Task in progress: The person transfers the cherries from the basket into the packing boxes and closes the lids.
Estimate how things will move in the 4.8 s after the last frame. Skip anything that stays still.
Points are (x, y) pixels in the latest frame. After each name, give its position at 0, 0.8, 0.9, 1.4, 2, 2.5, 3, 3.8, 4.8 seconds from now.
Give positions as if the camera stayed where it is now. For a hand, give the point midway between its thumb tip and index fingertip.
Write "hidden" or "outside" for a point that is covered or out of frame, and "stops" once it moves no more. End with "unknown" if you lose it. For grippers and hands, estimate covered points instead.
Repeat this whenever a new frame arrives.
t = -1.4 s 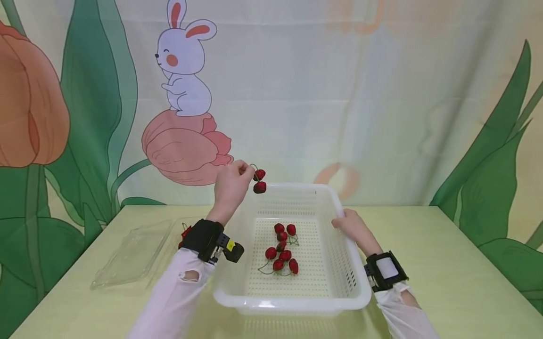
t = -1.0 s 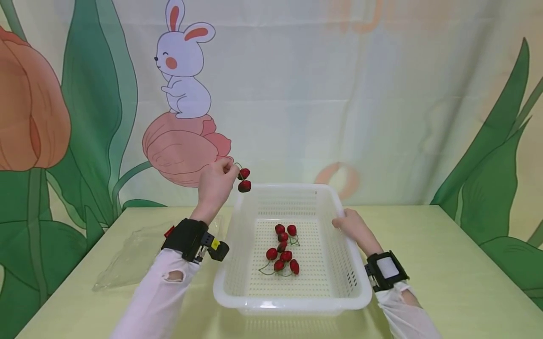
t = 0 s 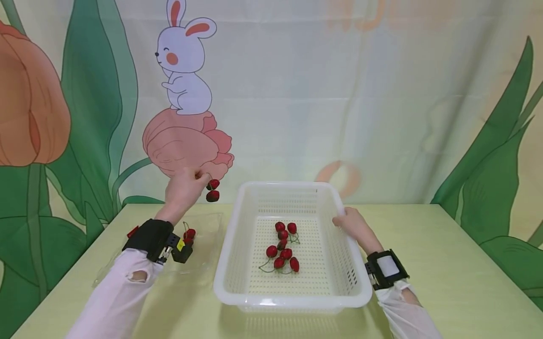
pair of red cherries: (213, 190) (199, 211) (198, 213) (199, 224) (198, 229) (199, 234) (200, 235) (198, 239) (198, 242)
left hand: (206, 180) (197, 196) (196, 198) (198, 208) (199, 213) (200, 218) (200, 220) (199, 222) (199, 213)

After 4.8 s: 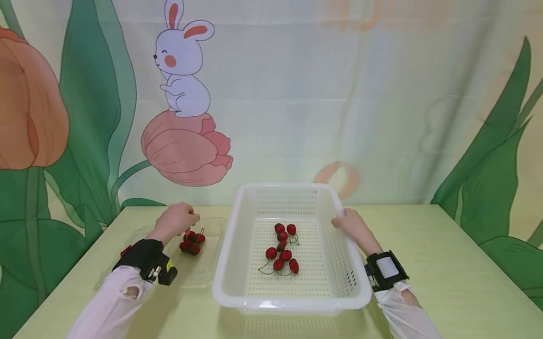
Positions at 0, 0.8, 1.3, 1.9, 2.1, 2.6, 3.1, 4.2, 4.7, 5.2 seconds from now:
left hand: (198, 215) (206, 201) (217, 195) (233, 192) (239, 193) (253, 199) (260, 204) (268, 232) (263, 243) (261, 251)

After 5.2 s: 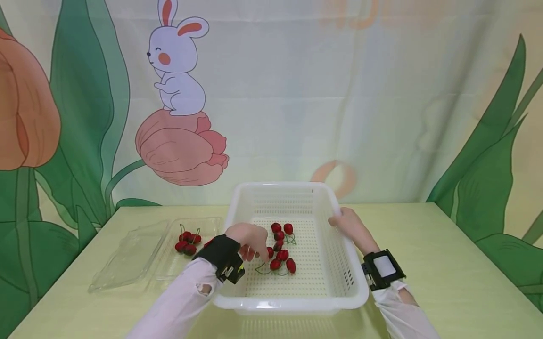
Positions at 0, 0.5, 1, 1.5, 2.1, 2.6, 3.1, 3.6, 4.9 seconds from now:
pair of red cherries: (272, 259) (272, 259) (272, 259) (272, 258) (274, 257) (271, 255) (271, 253) (271, 250) (274, 227)
left hand: (258, 251) (253, 255) (251, 255) (251, 257) (254, 251) (256, 246) (255, 242) (256, 238) (258, 217)

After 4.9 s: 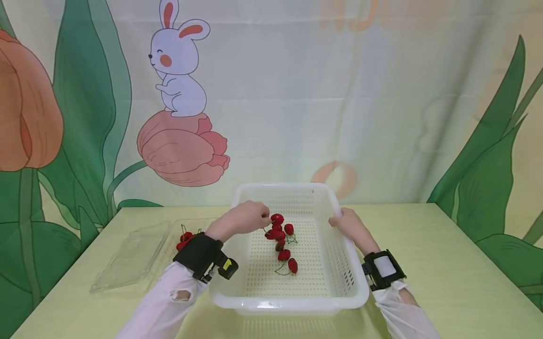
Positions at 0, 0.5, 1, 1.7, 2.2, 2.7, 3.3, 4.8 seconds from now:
pair of red cherries: (275, 227) (272, 222) (267, 215) (256, 210) (246, 206) (236, 204) (222, 208) (203, 230)
left hand: (259, 217) (255, 214) (252, 208) (241, 204) (230, 201) (223, 201) (212, 205) (197, 222)

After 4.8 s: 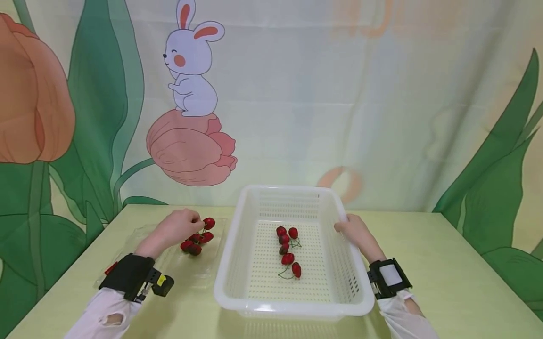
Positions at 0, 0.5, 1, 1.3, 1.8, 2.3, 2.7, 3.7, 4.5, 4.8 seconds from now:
pair of red cherries: (208, 230) (209, 233) (211, 231) (210, 236) (209, 241) (207, 243) (209, 247) (210, 243) (213, 244) (215, 245)
left hand: (203, 221) (206, 224) (207, 223) (207, 226) (206, 231) (206, 232) (205, 233) (206, 231) stops

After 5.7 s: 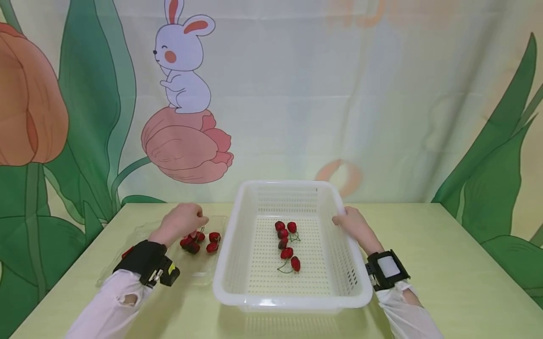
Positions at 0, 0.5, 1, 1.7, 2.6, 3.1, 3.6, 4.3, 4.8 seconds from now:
left hand: (206, 217) (214, 207) (226, 201) (241, 199) (264, 208) (272, 216) (274, 226) (272, 251) (270, 255)

